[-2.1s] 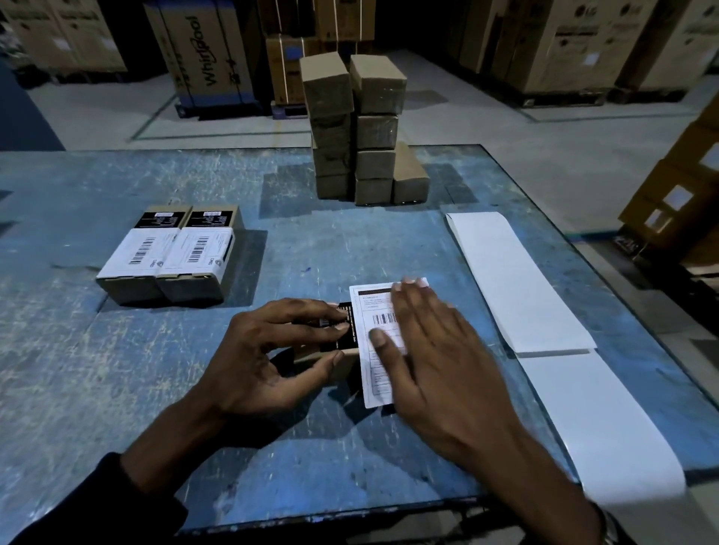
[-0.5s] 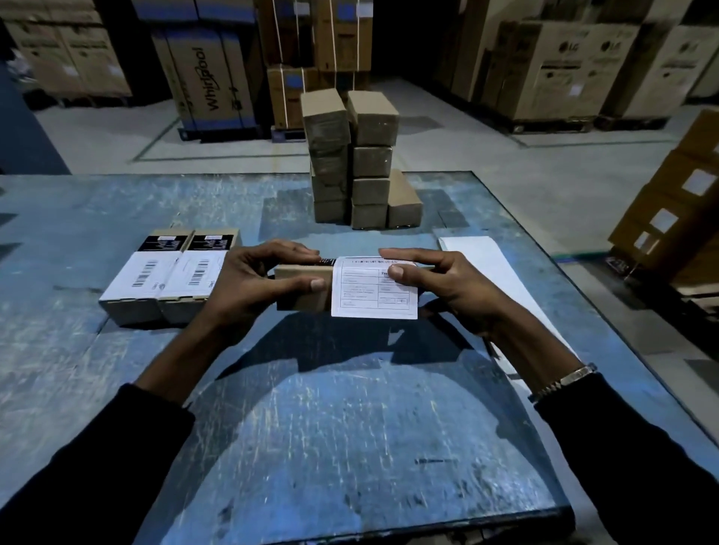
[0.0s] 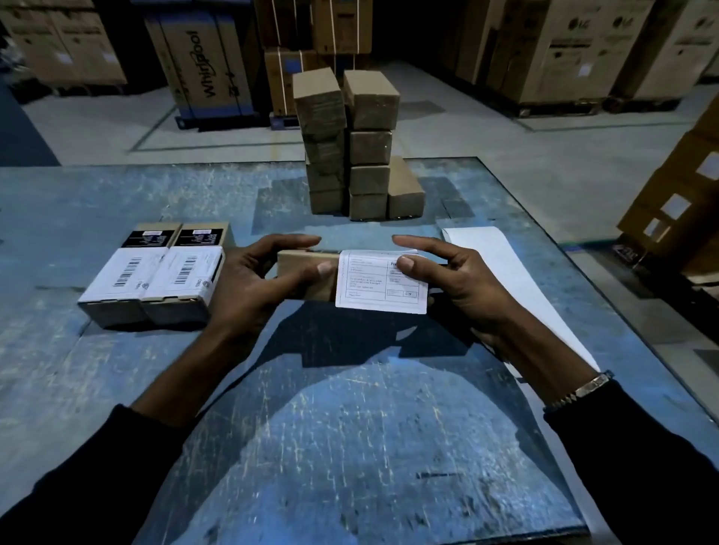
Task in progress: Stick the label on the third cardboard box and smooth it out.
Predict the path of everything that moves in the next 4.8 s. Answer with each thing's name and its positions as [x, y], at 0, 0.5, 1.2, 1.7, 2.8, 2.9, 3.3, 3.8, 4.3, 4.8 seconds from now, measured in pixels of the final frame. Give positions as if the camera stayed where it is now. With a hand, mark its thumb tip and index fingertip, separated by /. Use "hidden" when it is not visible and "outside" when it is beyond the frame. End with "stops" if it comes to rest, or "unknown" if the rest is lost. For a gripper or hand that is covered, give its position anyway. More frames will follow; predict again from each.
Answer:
small cardboard box with shipping label: [354, 279] [349, 288] [342, 287] [355, 290] [349, 294] [342, 286] [349, 291] [342, 286] [341, 300] [338, 288]
left hand: [323, 266]/[312, 244] [350, 274]/[316, 262] [337, 284]/[311, 268] [347, 289]/[323, 270] [335, 255]/[321, 266] [325, 252]/[317, 265] [329, 258]/[321, 266] [319, 255]/[321, 267] [345, 281]/[319, 279] [333, 290]/[321, 274]
right hand: [400, 257]/[396, 239] [392, 278]/[389, 251] [382, 300]/[394, 238] [377, 259]/[410, 225] [349, 308]/[411, 245] [348, 326]/[404, 246] [386, 255]/[409, 232] [360, 335]/[401, 232] [374, 279]/[401, 232] [380, 305]/[401, 237]

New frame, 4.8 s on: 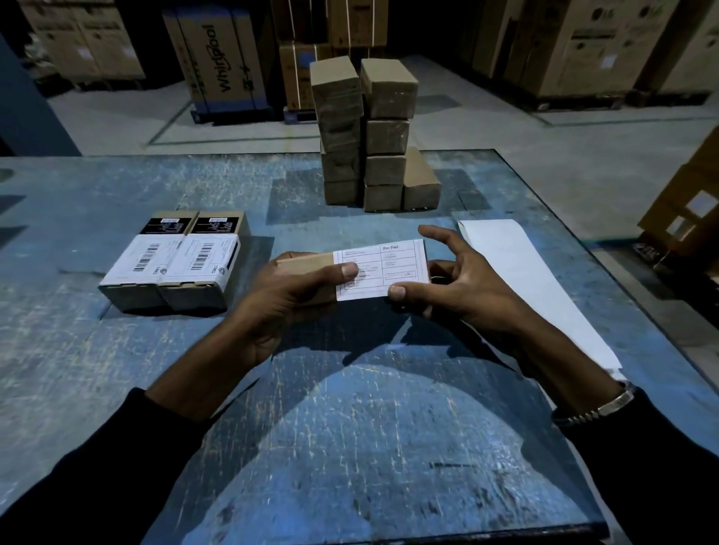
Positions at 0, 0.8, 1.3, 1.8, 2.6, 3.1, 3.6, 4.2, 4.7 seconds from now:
small cardboard box with shipping label: [353, 276] [359, 266] [361, 256] [359, 250] [358, 256] [362, 259] [367, 253] [360, 251] [362, 249]
left hand: [349, 277]/[335, 263] [347, 251]/[333, 251] [376, 261]/[325, 240] [348, 253]/[318, 228] [363, 258]/[318, 237] [371, 265]/[323, 238] [358, 254]/[325, 228] [353, 257]/[321, 231] [345, 259]/[321, 235]
right hand: [396, 294]/[417, 227] [385, 275]/[397, 245] [392, 253]/[405, 227] [446, 230]/[424, 214] [432, 236]/[423, 211] [389, 258]/[413, 229] [447, 224]/[416, 226] [432, 231]/[421, 212] [427, 235]/[428, 210]

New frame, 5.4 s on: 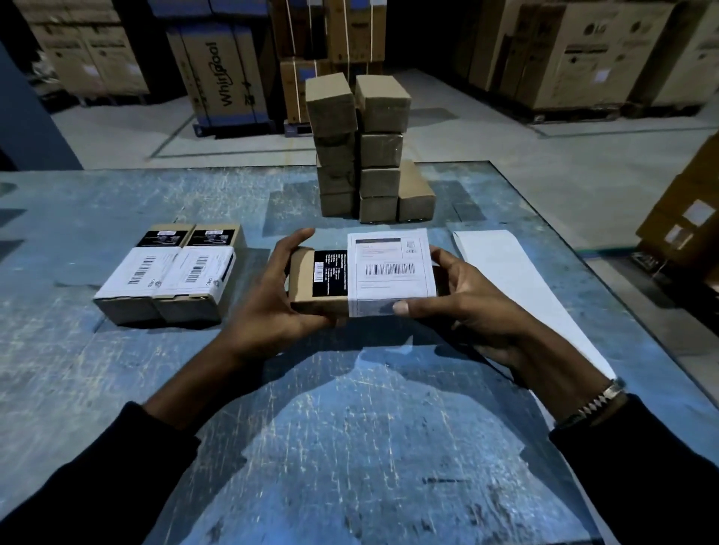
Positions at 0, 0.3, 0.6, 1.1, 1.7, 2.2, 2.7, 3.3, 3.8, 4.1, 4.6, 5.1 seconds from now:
small cardboard box with shipping label: [364, 281] [366, 280] [354, 291] [364, 283] [371, 282] [373, 286] [375, 287] [379, 289] [377, 291] [374, 292] [356, 298] [372, 306]
left hand: [337, 330]/[317, 237] [344, 317]/[324, 249] [350, 274]/[324, 251] [356, 284]/[328, 259] [368, 290]/[333, 256] [382, 284]/[344, 269] [354, 262]/[345, 266] [344, 261]/[347, 265] [346, 268]/[350, 264] [331, 259]/[328, 246] [341, 274]/[318, 257] [344, 272]/[324, 236]
right hand: [400, 317]/[400, 258] [391, 297]/[390, 266] [382, 307]/[387, 263] [378, 278]/[397, 248] [401, 258]/[407, 253] [427, 253]/[407, 263] [399, 256]/[402, 262] [443, 243]/[401, 267] [429, 252]/[412, 277] [438, 248]/[406, 273] [399, 251]/[399, 300] [406, 270]/[422, 311]

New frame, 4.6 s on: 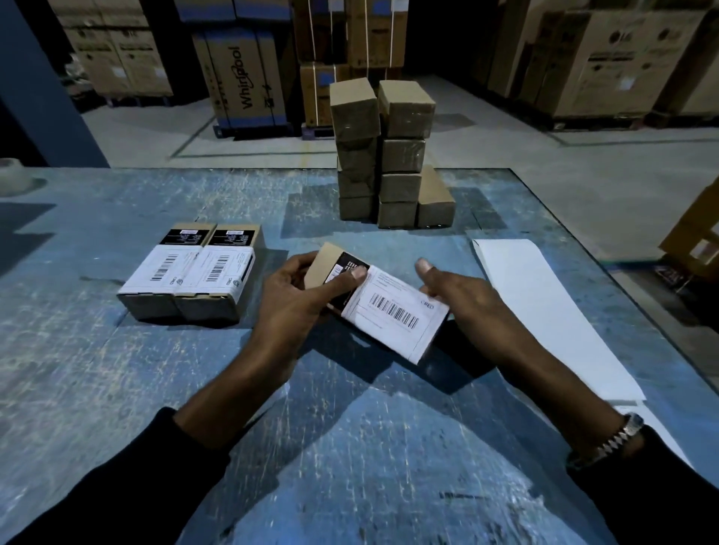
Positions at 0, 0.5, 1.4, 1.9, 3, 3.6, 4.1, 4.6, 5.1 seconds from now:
small cardboard box with shipping label: [375, 303] [390, 312] [387, 307] [395, 309] [285, 273] [275, 272] stops
left hand: [361, 278]/[337, 260] [363, 277]/[345, 240] [386, 323]/[351, 285] [385, 316]/[358, 285] [229, 292]/[210, 260] [209, 291]/[209, 259] [235, 285]/[224, 261] [399, 327]/[396, 290] [398, 325]/[398, 288]
right hand: [422, 258]/[419, 307] [427, 277]/[441, 319] [411, 295]/[401, 288] [406, 272]/[399, 288] [265, 317]/[292, 247] [248, 312]/[288, 246] [253, 284]/[298, 244] [437, 225]/[450, 219] [417, 224]/[432, 204]

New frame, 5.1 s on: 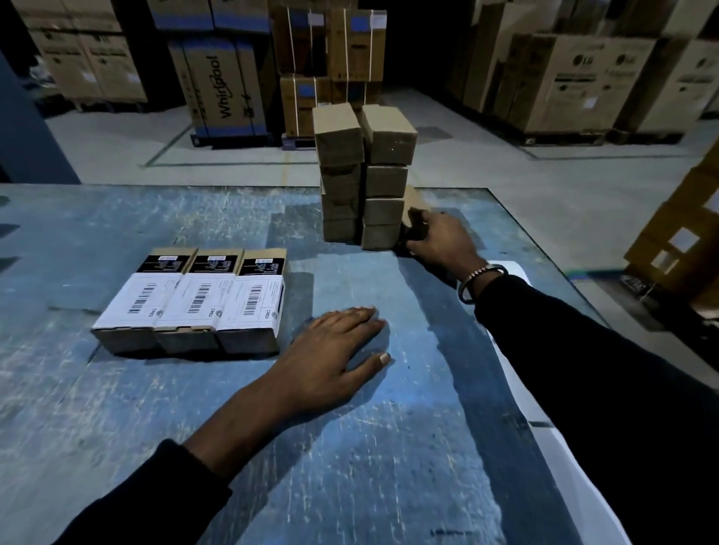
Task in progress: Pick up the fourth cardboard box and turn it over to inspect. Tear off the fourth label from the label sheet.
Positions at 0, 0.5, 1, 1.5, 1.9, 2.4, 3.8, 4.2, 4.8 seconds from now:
small cardboard box with black sticker: [416, 219] [440, 266] [427, 362] [398, 378] [391, 380] stops
folded white label sheet strip: [522, 388] [522, 388] [522, 388] [522, 388] [522, 388] [620, 434] [522, 323] [526, 331] [584, 392]
white shipping label: hidden hidden hidden hidden hidden hidden [578, 413] [578, 413] [602, 482]
left hand: [385, 354]/[384, 314] [390, 337]/[390, 332] [404, 342]/[399, 305] [376, 413]/[363, 348] [510, 474]/[482, 411] [597, 486]/[572, 412] [564, 435]/[568, 387] [571, 435]/[568, 385] outside/[591, 471]
right hand: [401, 246]/[415, 226] [435, 282]/[450, 261] [494, 339]/[460, 358] [459, 361]/[455, 341] [580, 436]/[569, 395] [618, 353]/[596, 345] [486, 204]/[485, 209] [472, 263]/[472, 244] [577, 425]/[561, 403]

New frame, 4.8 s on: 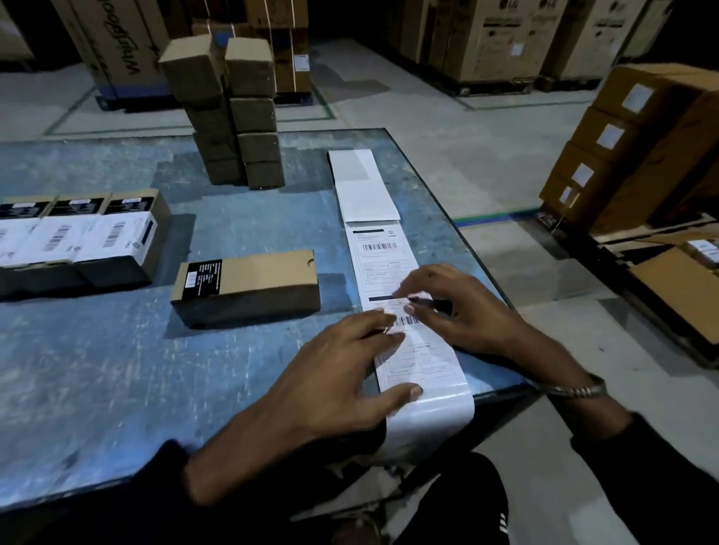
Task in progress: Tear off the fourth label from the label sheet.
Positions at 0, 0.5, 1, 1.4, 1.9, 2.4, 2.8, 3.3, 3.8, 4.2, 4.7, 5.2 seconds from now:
folded white label sheet strip: [384, 267] [393, 309] [402, 321] [405, 326] [400, 317] [398, 323] [397, 311] [395, 307] [393, 295] [398, 298] [401, 292] [406, 302]
white shipping label: [413, 340] [412, 365] [426, 381] [432, 383] [421, 364] [421, 366] [422, 366] [443, 319] [439, 307] [442, 315] [464, 313] [483, 282]
left hand: [420, 389]/[404, 333] [375, 469]/[369, 481] [392, 449]/[396, 439] [403, 439]/[411, 428] [402, 432]/[406, 423] [398, 438]/[394, 435] [411, 441]/[410, 409] [416, 428]/[409, 414] [404, 361]/[394, 317] [403, 377]/[381, 264] stops
right hand: [408, 306]/[397, 291] [418, 371]/[403, 348] [433, 403]/[422, 399] [419, 424]/[418, 411] [427, 383]/[428, 386] [427, 346]/[434, 355] [430, 343]/[435, 350] [465, 276]/[465, 286] [443, 265]/[444, 275] [449, 273]/[448, 280] [511, 277]/[507, 283] [536, 256]/[517, 257]

